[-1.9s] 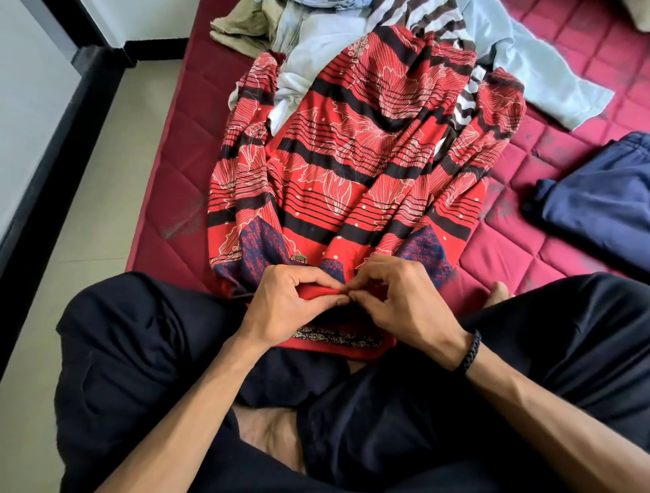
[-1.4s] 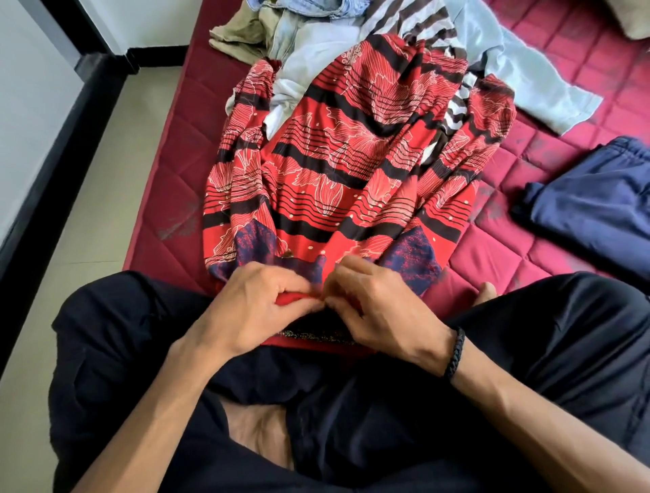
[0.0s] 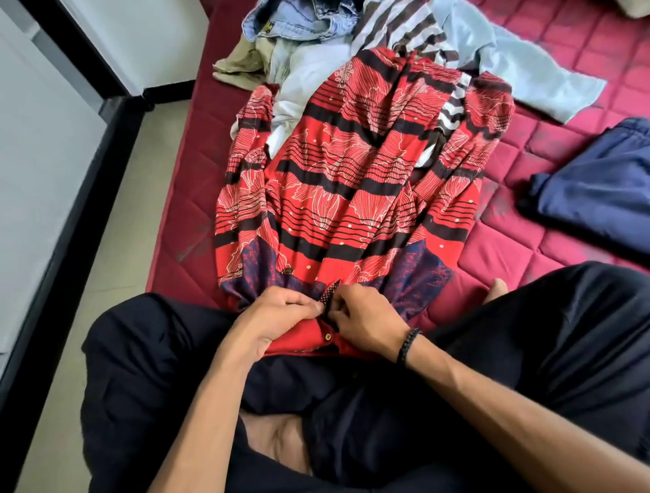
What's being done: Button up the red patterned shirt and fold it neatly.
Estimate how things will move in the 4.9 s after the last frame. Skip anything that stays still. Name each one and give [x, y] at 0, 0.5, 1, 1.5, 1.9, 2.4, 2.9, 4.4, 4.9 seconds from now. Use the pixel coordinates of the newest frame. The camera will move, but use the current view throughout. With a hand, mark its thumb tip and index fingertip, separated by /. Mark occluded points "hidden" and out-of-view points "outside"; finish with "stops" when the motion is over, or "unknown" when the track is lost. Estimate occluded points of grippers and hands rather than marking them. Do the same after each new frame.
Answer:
left hand: [322, 309]/[323, 311] [338, 307]/[338, 315] [332, 313]/[341, 316] [343, 310]/[341, 313] [339, 314]/[339, 313] [332, 309]/[333, 310] [331, 308]/[337, 308] [329, 294]/[332, 299] [322, 291]/[329, 292]
right hand: [333, 315]/[335, 318] [344, 312]/[344, 326] [348, 312]/[346, 323] [342, 302]/[338, 317] [345, 307]/[353, 302] [346, 307]/[364, 299] [351, 307]/[365, 299] [345, 296]/[342, 291] [339, 294]/[340, 295]

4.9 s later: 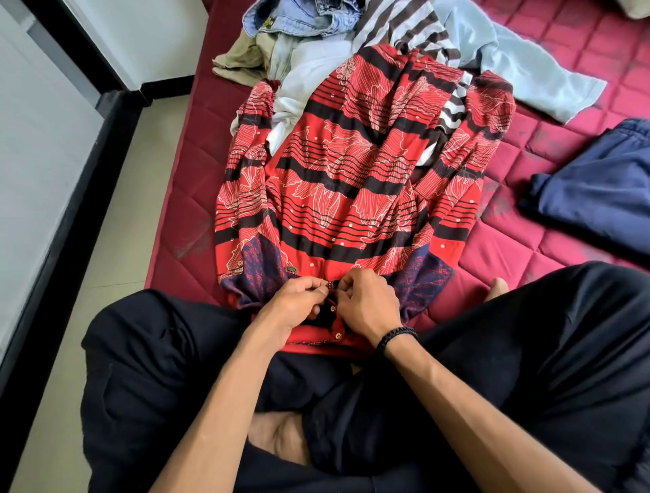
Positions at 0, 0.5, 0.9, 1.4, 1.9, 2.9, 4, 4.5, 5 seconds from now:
red patterned shirt: [348, 191] [350, 191] [349, 191] [349, 192] [346, 189] [325, 153] outside outside outside
left hand: [324, 290]/[331, 290] [328, 290]/[333, 288] [334, 286]/[333, 287] [345, 291]/[338, 292] [332, 284]/[336, 286] [231, 204]/[288, 218] unknown
right hand: [340, 292]/[341, 293] [340, 289]/[341, 301] [346, 290]/[344, 301] [341, 277]/[343, 297] [337, 271]/[344, 288] [164, 21]/[161, 18] unknown

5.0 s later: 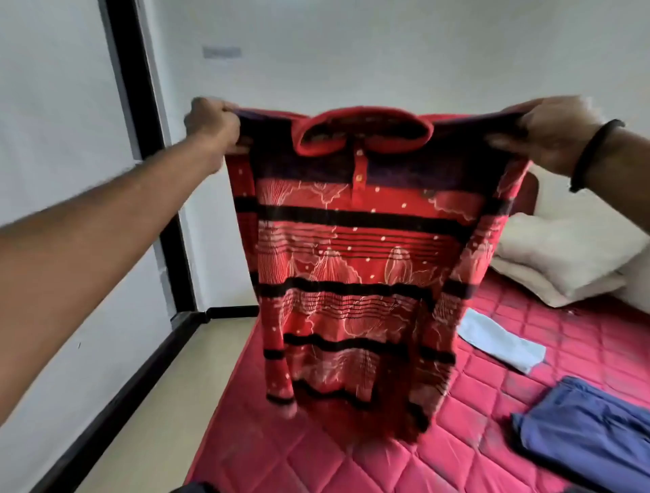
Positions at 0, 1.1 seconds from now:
red patterned shirt: [361, 269] [393, 335]
left hand: [214, 123]/[234, 124] [315, 223]/[304, 245]
right hand: [489, 131]/[486, 130] [538, 194]/[549, 193]

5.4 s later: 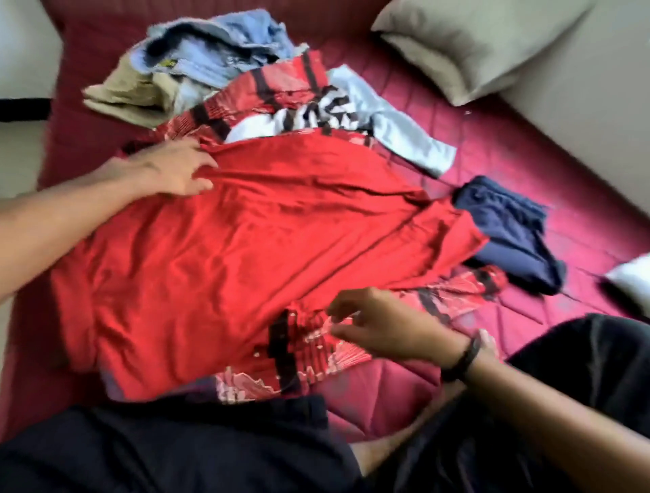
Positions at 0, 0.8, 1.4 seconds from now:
red patterned shirt: [274, 244] [310, 248] [329, 274]
left hand: [229, 207]/[223, 174] [247, 440]/[242, 376] [108, 456]/[121, 436]
right hand: [330, 333]/[328, 319] [427, 245]/[436, 254] [501, 256]/[516, 263]

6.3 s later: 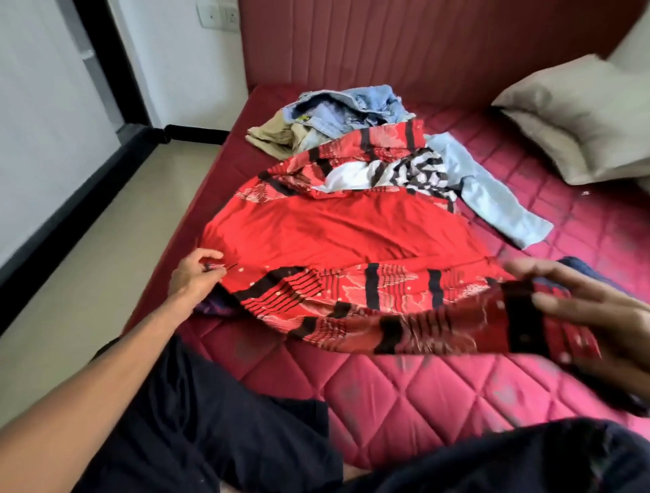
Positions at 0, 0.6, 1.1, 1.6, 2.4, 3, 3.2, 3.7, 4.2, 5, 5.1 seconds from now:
red patterned shirt: [350, 259] [347, 250] [336, 250] [330, 254] [341, 282] [343, 289] [341, 283] [345, 281] [327, 281] [345, 289] [349, 287]
left hand: [225, 274]/[222, 261] [277, 263]/[270, 249] [238, 253]/[223, 243] [244, 195]/[226, 205] [195, 304]/[193, 297] [211, 310]/[186, 312] [175, 309]/[171, 296] [235, 285]/[219, 289] [231, 285]/[207, 292] [260, 317]/[219, 324] [277, 274]/[236, 293]
right hand: [513, 304]/[496, 265] [436, 280]/[445, 264] [450, 267]/[449, 249] [417, 203]/[421, 201] [494, 299]/[485, 293] [468, 285]/[469, 288] [503, 280]/[515, 294] [416, 226]/[426, 220] [342, 175]/[335, 170] [469, 304]/[466, 304] [466, 287]/[469, 294]

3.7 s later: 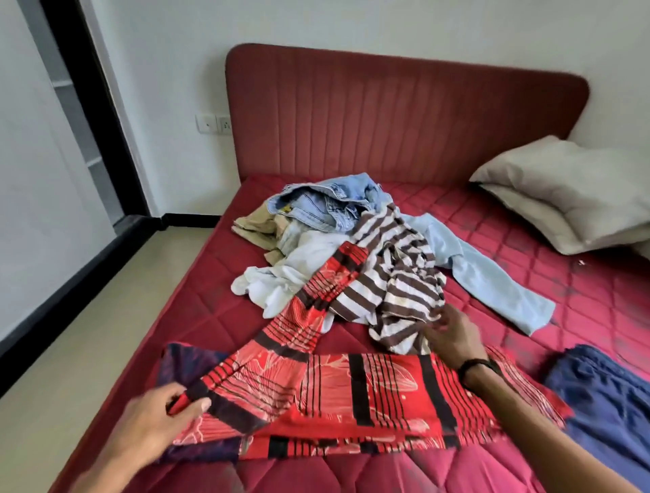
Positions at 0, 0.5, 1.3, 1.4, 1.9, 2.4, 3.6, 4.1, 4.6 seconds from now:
red patterned shirt: [340, 396] [319, 398] [339, 411] [344, 408] [336, 408] [333, 409] [302, 410] [294, 409] [289, 407]
left hand: [208, 411]/[188, 417] [200, 415]/[172, 424] [231, 463]/[181, 473] [256, 397]/[206, 424] [370, 401]/[339, 357] [452, 407]/[436, 367] [332, 352]/[391, 366] [356, 394]/[347, 371] [343, 388]/[344, 389]
right hand: [417, 325]/[428, 317] [334, 265]/[327, 260] [494, 425]/[490, 422] [486, 399]/[492, 407] [478, 383]/[528, 387] [479, 367]/[475, 360] [408, 331]/[416, 339] [369, 394]/[369, 355] [399, 405]/[414, 396]

